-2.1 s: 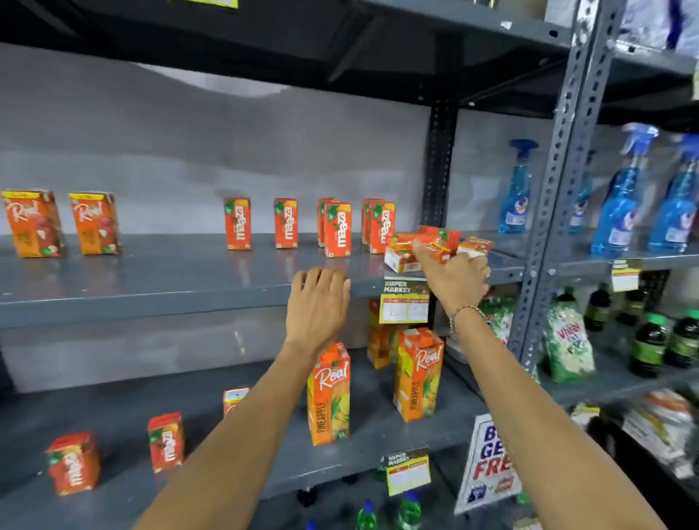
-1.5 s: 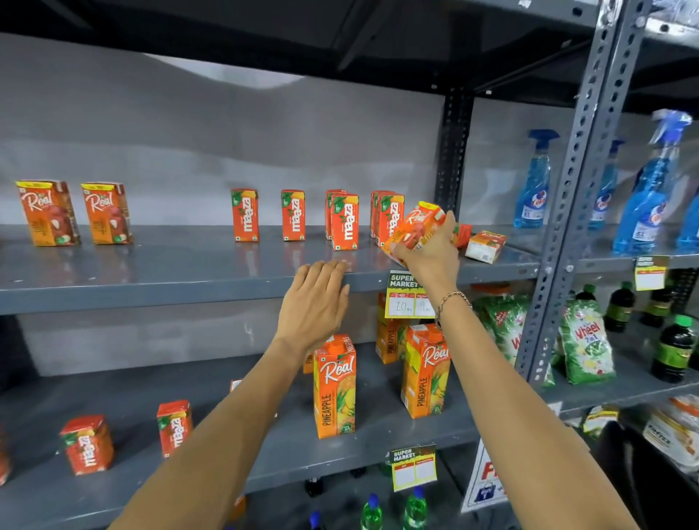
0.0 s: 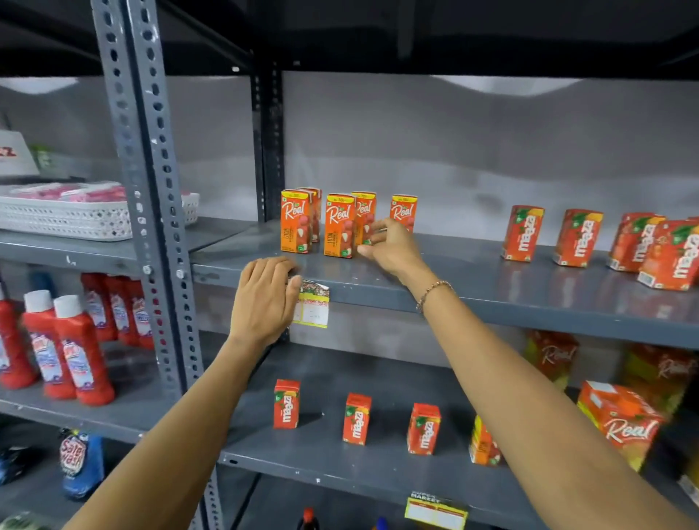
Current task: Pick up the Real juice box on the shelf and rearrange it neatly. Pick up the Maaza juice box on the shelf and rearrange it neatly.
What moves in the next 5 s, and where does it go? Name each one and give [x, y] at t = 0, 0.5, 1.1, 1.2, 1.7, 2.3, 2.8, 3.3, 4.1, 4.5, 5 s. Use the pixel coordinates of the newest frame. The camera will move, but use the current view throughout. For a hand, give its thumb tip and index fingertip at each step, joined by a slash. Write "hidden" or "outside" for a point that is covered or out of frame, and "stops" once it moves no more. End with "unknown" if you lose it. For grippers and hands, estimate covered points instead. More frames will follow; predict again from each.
small Real juice box: outside outside outside outside outside outside [477, 244] [390, 230] stops
left hand: [297, 269]/[291, 273] [584, 307]/[559, 308] outside outside outside [686, 329]/[645, 313] [387, 279]/[374, 284] [336, 279]/[327, 280] [533, 307]/[515, 305] outside/[665, 323] [696, 335]/[657, 317]
right hand: [355, 247]/[369, 228] outside outside outside outside outside [467, 287]/[479, 251] [388, 247]/[397, 228] [594, 258]/[587, 245] outside outside

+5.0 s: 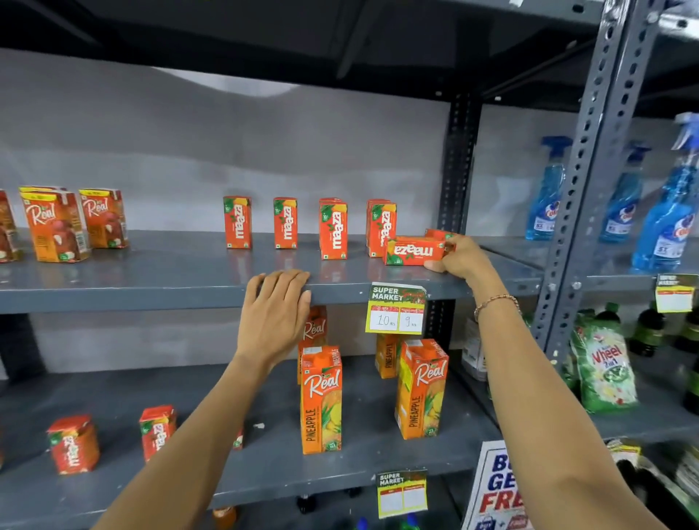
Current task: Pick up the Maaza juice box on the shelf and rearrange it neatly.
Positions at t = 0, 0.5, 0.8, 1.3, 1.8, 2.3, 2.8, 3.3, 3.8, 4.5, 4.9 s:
small Maaza juice box: [414, 251] [413, 252] [409, 252] [398, 221] [223, 217] [213, 227] stops
left hand: [306, 292]/[299, 282] [307, 294]/[298, 283] [306, 295]/[298, 282] [257, 289]/[256, 283] [114, 284]/[109, 282] [97, 282]/[114, 282] [169, 277]/[179, 284] [333, 286]/[326, 280] [332, 287]/[322, 277] [333, 290]/[323, 279] [310, 297]/[297, 277]
right hand: [422, 267]/[432, 247] [421, 266]/[434, 248] [427, 254]/[423, 241] [382, 254]/[391, 247] [197, 251]/[215, 233] [200, 255]/[226, 234] [278, 242]/[281, 238] [450, 225]/[471, 229] [447, 253]/[466, 243] [427, 258]/[439, 240] [420, 261]/[432, 245]

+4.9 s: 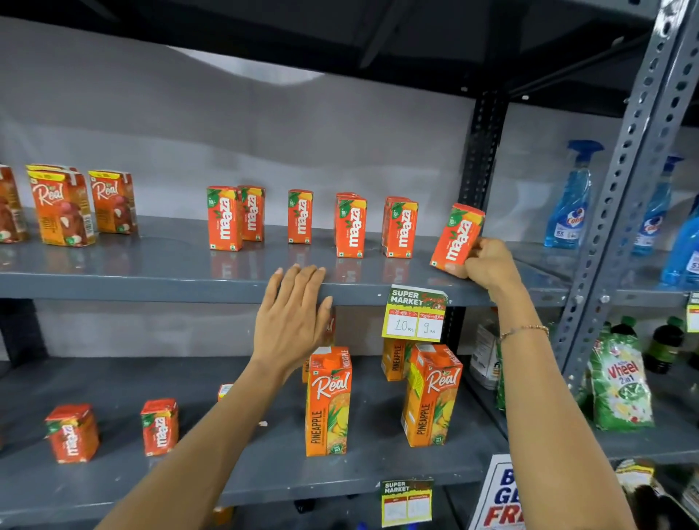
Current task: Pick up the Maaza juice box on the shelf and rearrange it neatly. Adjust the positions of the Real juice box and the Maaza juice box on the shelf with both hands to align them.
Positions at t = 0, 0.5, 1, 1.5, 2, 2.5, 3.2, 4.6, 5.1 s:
small Real juice box: [9, 205] [9, 205] [9, 205] [9, 205] [9, 205] [9, 205] [9, 205] outside [26, 197]
small Real juice box: [61, 207] [61, 207] [61, 207] [61, 207] [61, 207] [61, 207] [61, 207] [66, 201] [93, 202]
small Maaza juice box: [225, 217] [225, 217] [225, 217] [225, 211] [239, 213] [240, 215] [242, 214] [209, 217] [209, 217]
small Maaza juice box: [458, 238] [292, 222] [289, 224] [286, 220] [297, 220] stops
left hand: [326, 296]/[313, 275] [190, 284]/[180, 272] [194, 287]/[186, 275] [242, 232]/[200, 208] [257, 238]/[221, 216] [258, 241]/[223, 217] [260, 241]/[225, 214] [19, 225]/outside [24, 227]/outside
right hand: [441, 265]/[454, 249] [284, 260]/[288, 236] [284, 243]/[298, 235] [258, 236]/[305, 223] [277, 240]/[315, 223] [276, 241]/[316, 222] [278, 241]/[316, 221] [19, 222]/[83, 212] [55, 225]/[110, 212]

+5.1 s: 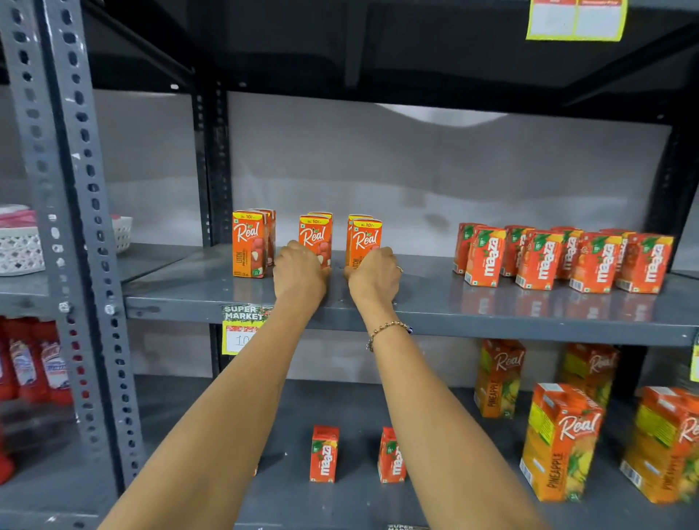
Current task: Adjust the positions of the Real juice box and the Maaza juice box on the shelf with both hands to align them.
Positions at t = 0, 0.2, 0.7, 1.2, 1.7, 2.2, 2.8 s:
left hand: [323, 266]/[293, 249] [326, 266]/[294, 248] [328, 266]/[295, 250] [327, 266]/[295, 250] [369, 259]/[349, 231] [376, 274]/[342, 244] [372, 274]/[343, 245]
right hand: [345, 265]/[380, 252] [345, 264]/[381, 252] [341, 264]/[376, 251] [339, 265]/[376, 253] [473, 275]/[487, 273] [463, 271]/[493, 263] [465, 272]/[498, 261]

